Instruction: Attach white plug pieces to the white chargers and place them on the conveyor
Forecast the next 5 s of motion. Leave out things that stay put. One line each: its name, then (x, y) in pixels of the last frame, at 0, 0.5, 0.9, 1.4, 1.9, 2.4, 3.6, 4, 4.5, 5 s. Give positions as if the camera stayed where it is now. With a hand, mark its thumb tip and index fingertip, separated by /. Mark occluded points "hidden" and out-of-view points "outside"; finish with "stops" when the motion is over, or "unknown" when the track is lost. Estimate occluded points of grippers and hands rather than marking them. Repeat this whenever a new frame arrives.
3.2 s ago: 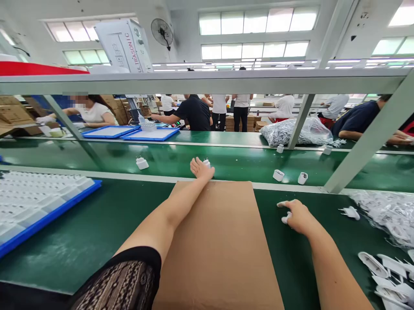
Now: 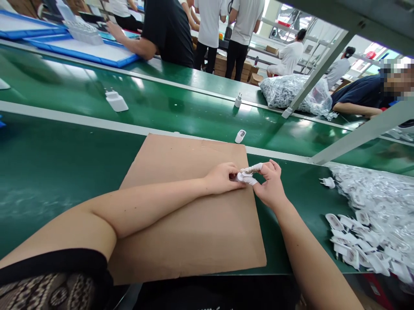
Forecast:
white charger body: (239, 178) (229, 216) (237, 219) (245, 213) (236, 189) (242, 155) (203, 123) stops
white charger body: (240, 136) (240, 136) (240, 136) (240, 136) (240, 136) (240, 136) (237, 161) (253, 183) (246, 181) (246, 181)
white two-pin plug piece: (245, 176) (242, 193) (245, 192) (249, 193) (242, 182) (244, 150) (203, 114) stops
white two-pin plug piece: hidden hidden hidden (304, 187) (304, 187) hidden (280, 176) (269, 178) (257, 180) (261, 180)
left hand: (248, 185)/(243, 183) (248, 187)/(241, 183) (245, 186)/(249, 167) (246, 184)/(246, 179) (241, 182)/(240, 181) (239, 155)/(239, 148) (227, 159)/(227, 153) (245, 187)/(245, 178) stops
right hand: (247, 178)/(250, 175) (246, 177)/(249, 171) (317, 220)/(346, 220) (270, 187)/(277, 172) (246, 181)/(246, 172) (281, 172)/(300, 169) (274, 168)/(271, 172) (269, 171)/(261, 173) (253, 178)/(257, 171) (259, 176)/(259, 170)

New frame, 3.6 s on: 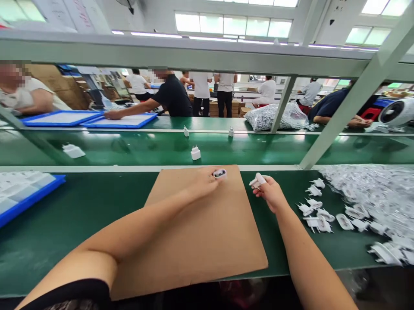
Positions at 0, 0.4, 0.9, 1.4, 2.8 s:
white charger body: (220, 174) (233, 187) (228, 187) (228, 187) (223, 187)
white two-pin plug piece: (258, 181) (248, 183) (240, 187) (243, 187) (234, 186)
left hand: (220, 178)/(220, 174) (239, 198)/(238, 191) (237, 197)/(237, 192) stops
right hand: (254, 176)/(257, 181) (249, 179)/(248, 183) (239, 187)/(244, 182) (244, 185)/(245, 181) (242, 189)/(236, 186)

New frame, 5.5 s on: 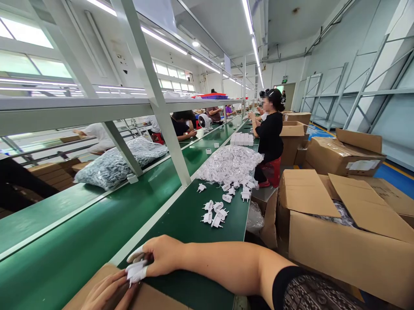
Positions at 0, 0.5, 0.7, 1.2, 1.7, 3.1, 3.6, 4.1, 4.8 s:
right hand: (134, 284)/(134, 267) (138, 275)/(133, 263) (137, 276)/(135, 264) (143, 270)/(131, 265) (135, 272)/(131, 265) (138, 271)/(133, 263) (138, 271)/(133, 264) (139, 270)/(134, 263) (140, 266)/(134, 262)

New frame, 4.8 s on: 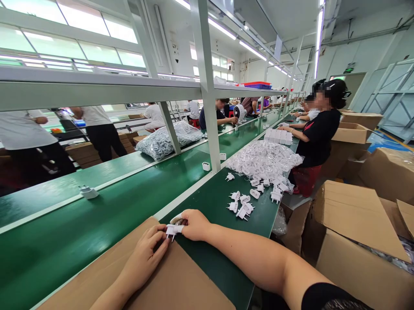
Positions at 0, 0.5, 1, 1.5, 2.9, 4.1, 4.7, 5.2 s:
white charger body: (206, 166) (206, 166) (206, 166) (206, 166) (206, 166) (206, 166) (113, 221) (136, 266)
white two-pin plug piece: (173, 230) (173, 230) (173, 230) (173, 230) (174, 224) (175, 221) (179, 208) (168, 226)
left hand: (168, 237)/(168, 244) (168, 237)/(168, 244) (169, 238)/(168, 244) (169, 237)/(168, 244) (168, 235)/(169, 242) (173, 233)/(171, 220) (131, 218)/(118, 212) (168, 254)/(158, 229)
right hand: (174, 229)/(169, 224) (174, 230)/(169, 226) (174, 230)/(169, 226) (175, 230)/(169, 226) (174, 227)/(170, 220) (173, 223)/(176, 216) (176, 208)/(178, 206) (158, 230)/(169, 221)

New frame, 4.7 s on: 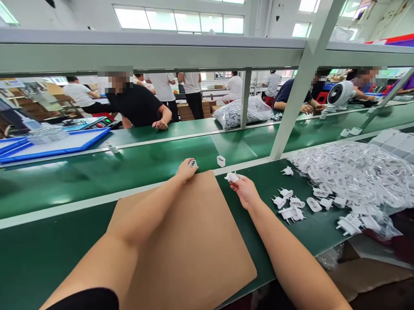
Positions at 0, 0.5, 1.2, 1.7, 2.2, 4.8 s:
white charger body: (193, 164) (189, 202) (178, 199) (172, 202) (164, 205) (93, 182)
white charger body: (221, 161) (221, 161) (221, 161) (221, 161) (221, 161) (176, 182)
white two-pin plug piece: (232, 177) (223, 186) (218, 192) (211, 192) (206, 196) (160, 164)
left hand: (199, 167)/(194, 159) (214, 205)/(213, 184) (212, 205)/(213, 199) (211, 204)/(211, 200) (211, 203)/(208, 204) (177, 184)/(179, 171)
right hand: (229, 176)/(231, 175) (214, 185)/(222, 183) (210, 190)/(214, 184) (206, 192)/(209, 186) (207, 195)/(200, 192) (231, 175)/(233, 178)

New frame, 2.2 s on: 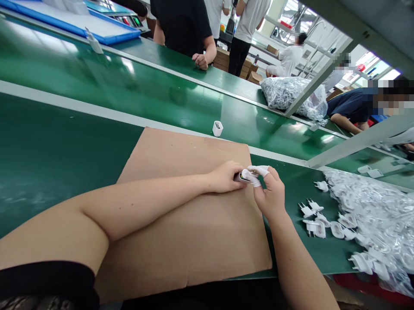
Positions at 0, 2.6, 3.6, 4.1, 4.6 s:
white charger body: (241, 177) (184, 102) stops
white charger body: (218, 128) (225, 143) (242, 175) stops
white two-pin plug piece: (248, 175) (214, 114) stops
white two-pin plug piece: hidden (283, 176) (263, 174) (264, 176) (248, 177)
left hand: (248, 184)/(243, 183) (221, 147)/(225, 133) (249, 185)/(248, 171) (247, 189)/(244, 177) (249, 187)/(242, 182)
right hand: (253, 176)/(247, 169) (283, 167)/(276, 170) (262, 171)/(265, 166) (262, 174)/(262, 166) (252, 179)/(247, 171)

